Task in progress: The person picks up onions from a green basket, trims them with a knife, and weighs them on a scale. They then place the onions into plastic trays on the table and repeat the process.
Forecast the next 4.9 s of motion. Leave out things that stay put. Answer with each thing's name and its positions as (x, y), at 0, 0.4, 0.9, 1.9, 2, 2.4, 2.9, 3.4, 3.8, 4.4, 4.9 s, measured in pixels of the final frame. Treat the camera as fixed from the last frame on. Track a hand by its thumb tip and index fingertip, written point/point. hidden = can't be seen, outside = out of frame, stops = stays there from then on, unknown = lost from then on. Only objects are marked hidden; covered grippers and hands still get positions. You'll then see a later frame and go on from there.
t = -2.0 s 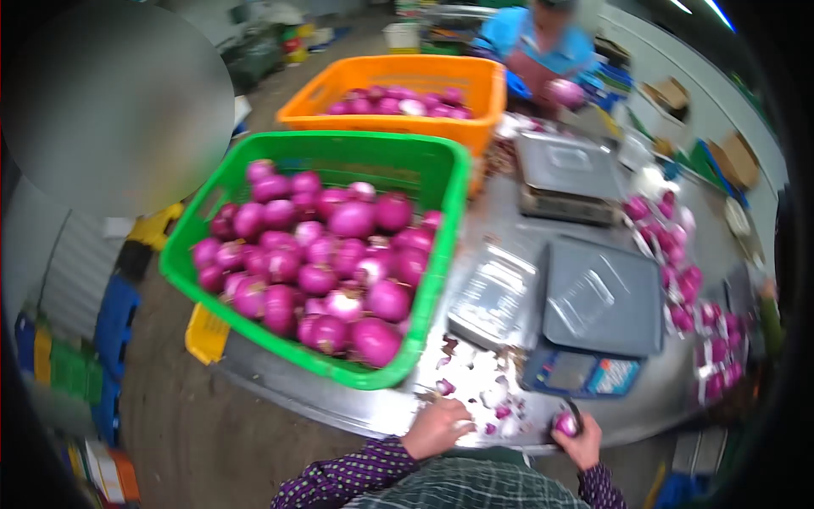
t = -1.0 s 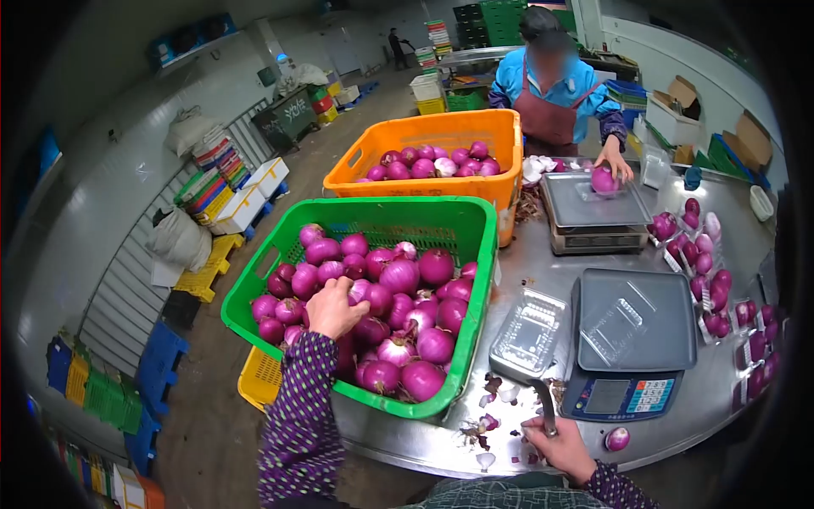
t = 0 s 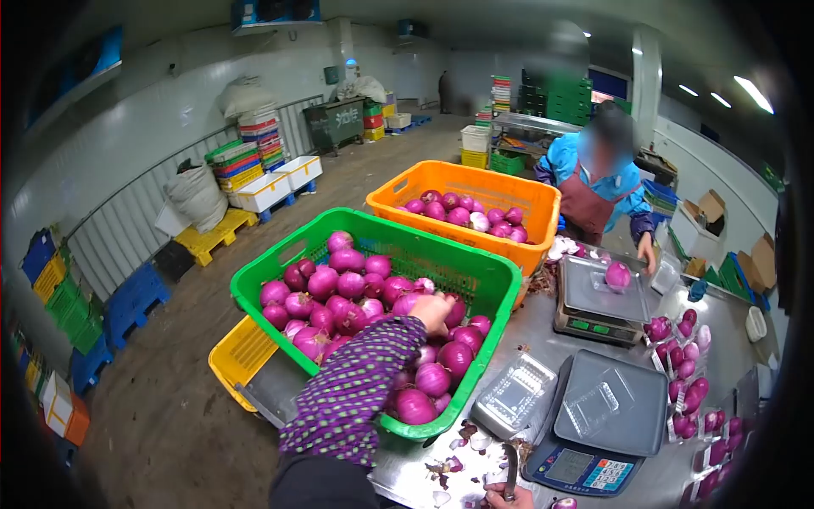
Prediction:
curved knife with wooden handle: (511, 478) (577, 442) (564, 457) (499, 482) (496, 479) (527, 477) (520, 478) (519, 482) (517, 483) (516, 481) (509, 487)
dark red onion: (452, 312) (538, 405) (516, 447) (485, 467) (485, 467) (486, 471) (476, 472) (477, 480) stops
left hand: (446, 326)/(448, 303) (527, 439)/(539, 367) (507, 467)/(513, 420) (495, 487)/(485, 446) (497, 490)/(485, 451) (492, 491)/(487, 451) (462, 450)/(486, 456) (473, 456)/(493, 469) (476, 460)/(494, 476) (475, 456)/(495, 475) (478, 467)/(495, 476)
right hand: (491, 493)/(486, 490) (535, 459)/(547, 428) (514, 469)/(538, 433) (510, 484)/(510, 461) (511, 480)/(510, 457) (519, 482)/(520, 468) (521, 483)/(519, 480) (500, 487)/(523, 484) (489, 493)/(521, 488) (488, 497)/(519, 485) (486, 498)/(514, 492)

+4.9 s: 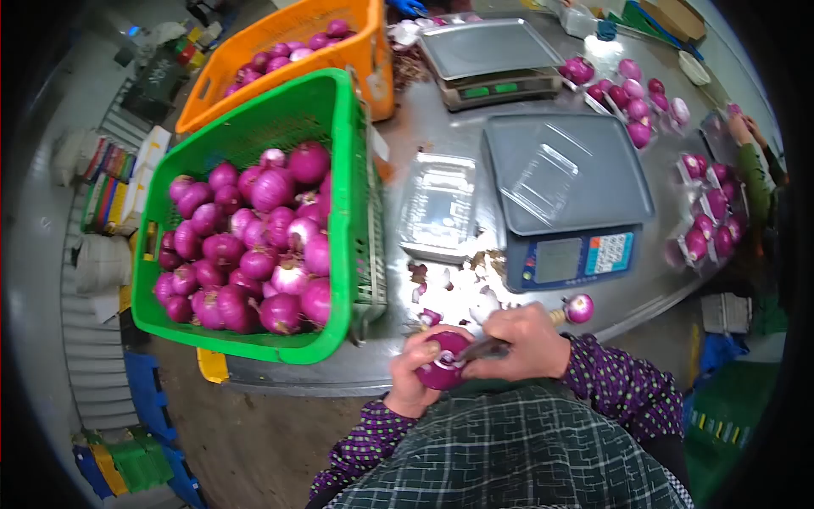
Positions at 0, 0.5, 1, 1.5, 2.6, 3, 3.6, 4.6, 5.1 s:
curved knife with wooden handle: (490, 346) (493, 322) (491, 347) (496, 333) (500, 321) (485, 367) (502, 329) (492, 354) (507, 315)
dark red onion: (443, 360) (442, 345) (448, 347) (451, 347) (454, 328) (436, 314) (459, 333) (442, 318) (460, 339)
left hand: (429, 348)/(466, 336) (424, 334)/(454, 315) (427, 330)/(464, 323) (439, 337)/(466, 318) (444, 318)/(449, 292) (428, 300)/(429, 287) (443, 313)/(456, 304) (421, 298)/(453, 306) (433, 303)/(467, 313)
right hand: (467, 375)/(501, 348) (478, 353)/(505, 324) (471, 369)/(497, 344) (475, 357)/(502, 334) (468, 351)/(507, 323) (463, 385)/(495, 352) (478, 362)/(514, 333) (482, 376)/(511, 341) (491, 349)/(527, 313)

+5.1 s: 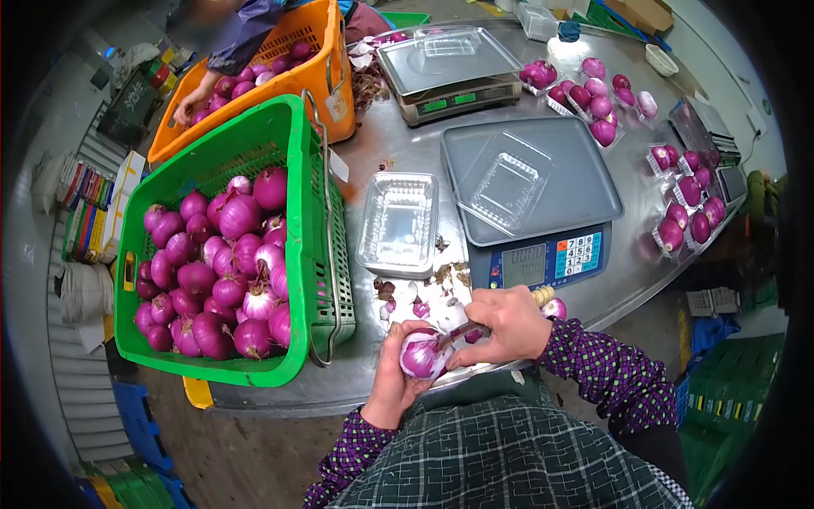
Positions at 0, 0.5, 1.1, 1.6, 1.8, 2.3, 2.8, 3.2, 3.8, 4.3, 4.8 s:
curved knife with wooden handle: (468, 328) (472, 336) (463, 322) (467, 322) (469, 326) (465, 366) (469, 315) (470, 326) (461, 312) (463, 328) (464, 350)
dark red onion: (424, 355) (431, 360) (419, 348) (427, 358) (427, 358) (400, 326) (428, 354) (427, 357) (423, 350) (424, 351) (400, 332)
left hand: (393, 322)/(429, 328) (419, 335)/(440, 336) (397, 326)/(425, 326) (415, 341)/(440, 333) (418, 339)/(440, 336) (381, 310)/(417, 319) (410, 330)/(435, 329) (414, 344)/(444, 336) (394, 321)/(432, 328) (399, 329)/(435, 337) (376, 313)/(414, 314)
right hand: (453, 363)/(488, 325) (455, 373)/(486, 331) (451, 364)/(483, 319) (453, 360)/(483, 316) (455, 364)/(484, 322) (454, 387)/(481, 347) (456, 353)/(483, 311) (454, 361)/(488, 321) (450, 357)/(477, 311) (453, 360)/(483, 319) (453, 383)/(480, 342)

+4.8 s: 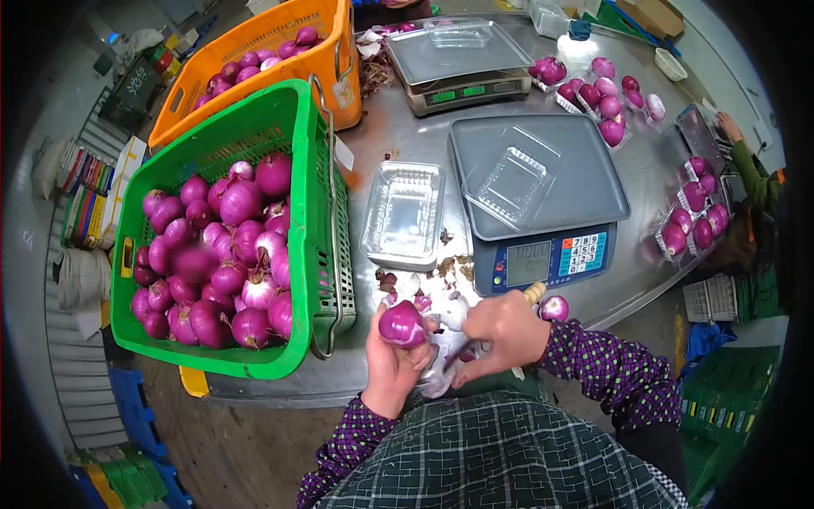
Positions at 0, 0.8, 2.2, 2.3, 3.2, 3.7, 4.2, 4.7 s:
curved knife with wooden handle: (468, 345) (464, 355) (525, 343) (511, 334) (499, 328) (493, 335) (486, 338) (469, 343)
dark red onion: (403, 324) (411, 318) (417, 326) (434, 317) (345, 372) hidden hidden hidden
large red onion: (229, 279) (229, 279) (229, 279) (229, 279) (229, 279) (229, 279) (229, 279) (209, 254)
left hand: (379, 305)/(418, 307) (378, 304)/(417, 303) (432, 328)/(407, 304) (448, 326)/(426, 299) (326, 368)/(335, 357) (145, 372)/(154, 361) (231, 289)/(234, 259) (218, 268)/(212, 250)
right hand: (456, 379)/(484, 337) (446, 375)/(481, 341) (509, 341)/(506, 338) (504, 360)/(504, 348) (502, 357)/(503, 345) (498, 362)/(502, 350) (486, 365)/(488, 348) (472, 365)/(470, 348)

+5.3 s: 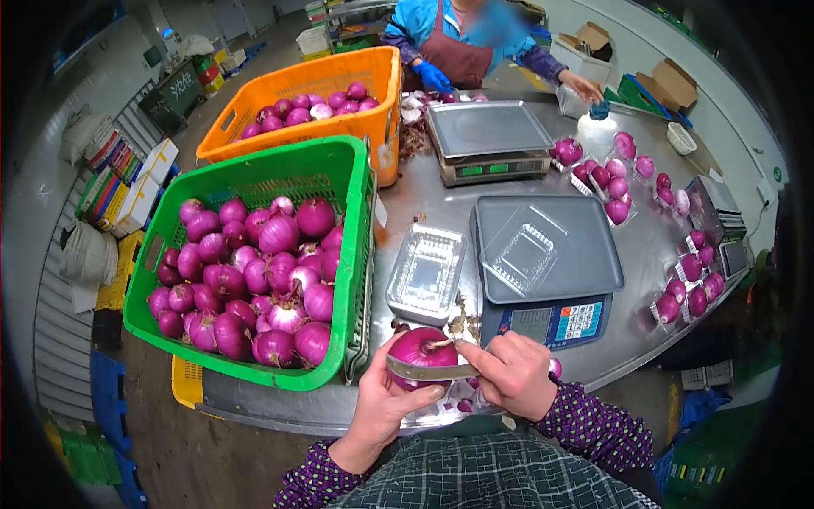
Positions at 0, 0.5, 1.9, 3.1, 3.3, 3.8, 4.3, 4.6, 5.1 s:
curved knife with wooden handle: (452, 372) (454, 377) (449, 405) (497, 382) (468, 374) (539, 360) (566, 357) (549, 358) (536, 368)
large red onion: (422, 359) (425, 385) (431, 406) (426, 400) (437, 404) (477, 319) (528, 264) (534, 267) (534, 267)
left hand: (441, 391)/(417, 334) (440, 410)/(426, 363) (435, 428)/(432, 377) (450, 422)/(419, 372) (459, 428)/(431, 376) (501, 336)/(473, 292) (523, 287)/(516, 245) (453, 389)/(448, 367) (255, 210)/(243, 204)
right hand: (482, 368)/(463, 345) (482, 372)/(470, 358) (475, 394)/(457, 373) (501, 382)/(488, 358) (461, 380)/(457, 357) (518, 381)/(518, 373) (546, 379)/(561, 362) (544, 384)/(556, 360) (529, 378)/(536, 371)

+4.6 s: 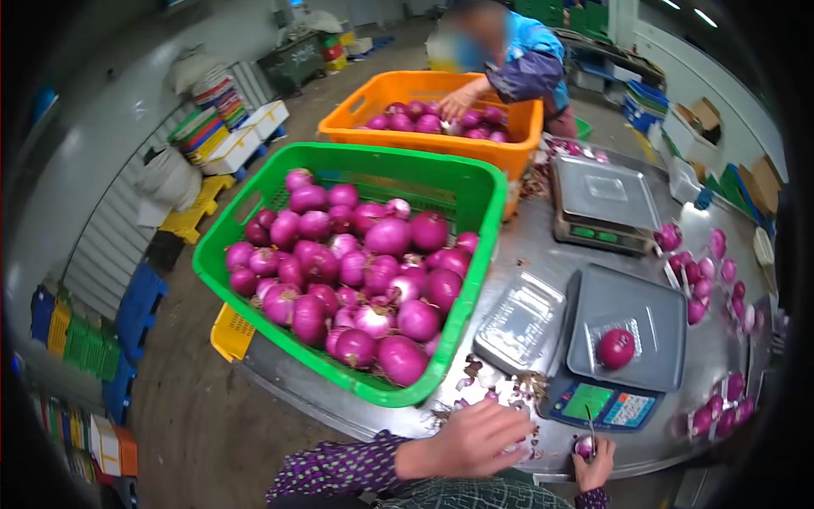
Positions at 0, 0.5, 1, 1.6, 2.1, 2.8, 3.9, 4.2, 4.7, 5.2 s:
curved knife with wooden handle: (591, 436) (582, 443) (563, 438) (524, 426) (520, 430) (547, 417) (613, 449) (584, 449) (546, 435) (571, 421)
pale purple striped onion: hidden hidden hidden (507, 415) (476, 434) (504, 426) (578, 450) (578, 450) (578, 450) hidden
round magenta onion: hidden hidden hidden hidden hidden hidden hidden hidden (407, 268) (523, 405)
left hand: (524, 445)/(530, 425) (379, 206)/(365, 196) (402, 203)/(396, 202) (513, 437)/(512, 392) (493, 456)/(484, 406) (514, 448)/(507, 405) (510, 468)/(521, 444) (376, 233)/(378, 227) (400, 299)/(415, 281) (519, 440)/(524, 358)
right hand: (577, 459)/(597, 440) (573, 450)/(581, 445) (553, 450)/(560, 440) (547, 427)/(547, 401) (536, 445)/(535, 427) (531, 427)/(520, 423) (589, 462)/(612, 447) (571, 458)/(574, 465) (536, 451)/(540, 447) (558, 434)/(564, 413)

